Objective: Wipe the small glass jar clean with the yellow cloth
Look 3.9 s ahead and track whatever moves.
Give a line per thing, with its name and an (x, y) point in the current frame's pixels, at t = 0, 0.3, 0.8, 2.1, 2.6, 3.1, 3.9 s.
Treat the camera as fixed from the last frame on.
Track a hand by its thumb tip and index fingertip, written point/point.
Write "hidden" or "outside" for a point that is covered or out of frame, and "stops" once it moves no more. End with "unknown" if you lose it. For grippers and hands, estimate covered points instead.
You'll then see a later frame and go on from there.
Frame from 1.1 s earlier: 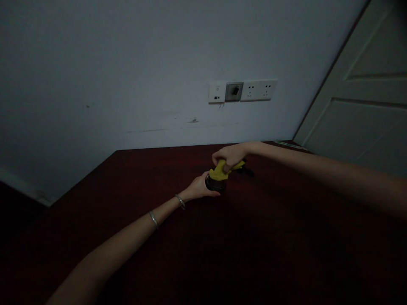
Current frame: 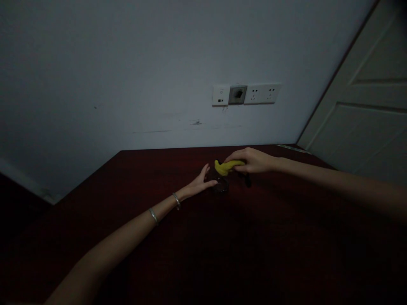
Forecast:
yellow cloth with black edging: (229, 167) (235, 167) (250, 183) (228, 174) (227, 178) (228, 183) (222, 177)
left hand: (217, 182)/(210, 161) (229, 173)/(225, 147) (237, 177)/(235, 172) (225, 195)/(216, 170) (224, 196)/(218, 175) stops
right hand: (235, 169)/(225, 165) (231, 165)/(228, 163) (242, 164)/(232, 176) (238, 176)/(230, 168) (235, 181)/(222, 179) (240, 190)/(226, 183) (231, 176)/(218, 176)

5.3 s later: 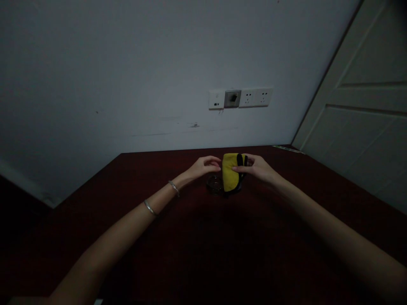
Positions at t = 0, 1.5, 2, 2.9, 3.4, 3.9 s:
small round glass jar: (216, 183) (219, 184) (220, 184) (221, 186) (223, 188) (224, 186)
yellow cloth with black edging: (233, 172) (215, 175) (209, 176) (214, 185) (228, 179) (219, 188)
left hand: (220, 170)/(221, 163) (206, 177)/(220, 176) (200, 178)/(213, 176) (207, 192)/(212, 193) (220, 184)/(228, 179) (209, 193)/(222, 193)
right hand: (232, 168)/(232, 161) (217, 197)/(218, 174) (217, 198)/(217, 176) (217, 198)/(217, 177) (217, 197)/(217, 184) (217, 198)/(217, 178)

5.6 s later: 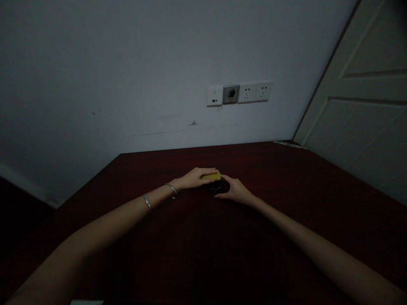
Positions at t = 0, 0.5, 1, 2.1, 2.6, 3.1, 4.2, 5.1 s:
yellow cloth with black edging: (211, 176) (203, 181) (197, 190) (209, 180) (209, 183) (210, 184) (185, 191) (216, 178)
left hand: (213, 181)/(219, 173) (210, 180)/(215, 175) (206, 186)/(205, 188) (207, 185)/(211, 183) (211, 197)/(215, 197) (211, 197)/(216, 196) (198, 186)/(202, 187) (214, 177)/(221, 178)

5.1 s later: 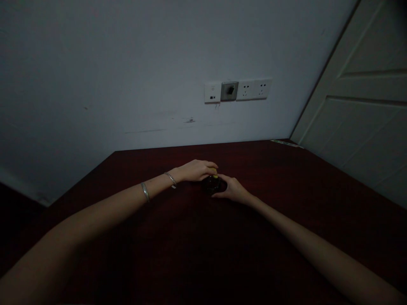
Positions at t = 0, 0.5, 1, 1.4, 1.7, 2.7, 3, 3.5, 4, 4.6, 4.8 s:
small round glass jar: (216, 184) (216, 185) (212, 183) (210, 182) (210, 182) (209, 179) (208, 181) stops
yellow cloth with black edging: (213, 176) (212, 176) (203, 165) (205, 147) (232, 146) (221, 171) (218, 172) (222, 176) (227, 177) (240, 169) (241, 168)
left hand: (211, 175)/(217, 177) (210, 179)/(216, 180) (206, 158)/(213, 153) (201, 138)/(206, 129) (224, 135)/(227, 121) (218, 193)/(208, 162) (215, 194)/(206, 163) (213, 193)/(208, 165) (213, 194)/(207, 166) (213, 197)/(208, 169) (213, 196)/(209, 177)
right hand: (213, 196)/(212, 176) (213, 197)/(212, 176) (212, 200)/(212, 174) (223, 184)/(222, 162) (229, 148)/(224, 140) (221, 175)/(216, 168) (217, 175)/(211, 171) (221, 176)/(214, 174) (224, 177)/(219, 174) (236, 166)/(236, 162) (239, 161)/(235, 162)

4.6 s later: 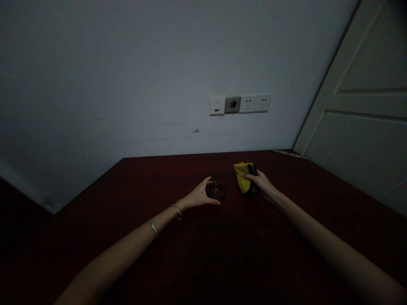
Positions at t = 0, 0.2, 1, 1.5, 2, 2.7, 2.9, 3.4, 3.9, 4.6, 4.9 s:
small round glass jar: (216, 191) (215, 191) (215, 167) (208, 163) (212, 163) (216, 161) (217, 161) (218, 163) (218, 163) (221, 165) (218, 162)
yellow cloth with black edging: (245, 178) (246, 177) (223, 154) (215, 156) (220, 151) (226, 149) (228, 150) (224, 149) (222, 154) (229, 152) (228, 151)
left hand: (219, 205)/(214, 177) (220, 204)/(215, 185) (218, 167)/(213, 163) (208, 159)/(207, 158) (215, 165)/(210, 160) (224, 167)/(213, 154) (225, 169)/(215, 153) (228, 173)/(219, 154) (220, 156)/(220, 161) (230, 180)/(223, 158) (227, 173)/(219, 157)
right hand: (241, 175)/(241, 171) (244, 170)/(240, 171) (221, 155)/(216, 147) (211, 166)/(207, 148) (220, 151)/(213, 146) (226, 143)/(218, 143) (226, 142)/(219, 142) (224, 146)/(216, 144) (215, 173)/(214, 144) (223, 171)/(216, 151) (221, 164)/(217, 148)

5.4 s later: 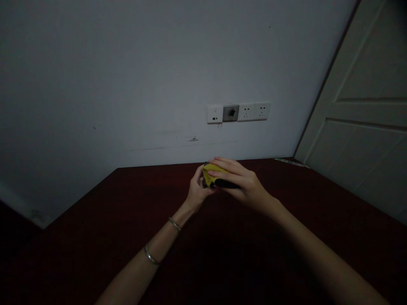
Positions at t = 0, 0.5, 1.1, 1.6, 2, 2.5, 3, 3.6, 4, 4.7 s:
small round glass jar: (207, 178) (216, 183) (214, 183) (215, 184) (207, 176) (208, 177) (215, 180) (216, 181) (213, 183) (210, 182)
yellow cloth with black edging: (218, 176) (222, 169) (223, 169) (225, 169) (219, 175) (226, 169) (232, 169) (239, 169) (235, 176) (231, 180)
left hand: (221, 187)/(211, 166) (228, 196)/(214, 169) (226, 197)/(211, 168) (227, 199)/(213, 170) (219, 188)/(208, 166) (222, 193)/(205, 163) (226, 202)/(215, 166) (225, 207)/(214, 165) (230, 208)/(213, 166) (226, 203)/(210, 168)
right hand: (219, 187)/(208, 174) (219, 175)/(211, 166) (219, 176)/(213, 167) (219, 173)/(215, 168) (216, 184)/(210, 175) (220, 178)/(214, 170) (226, 170)/(221, 166) (232, 169)/(224, 156) (231, 184)/(222, 170) (227, 191)/(218, 177)

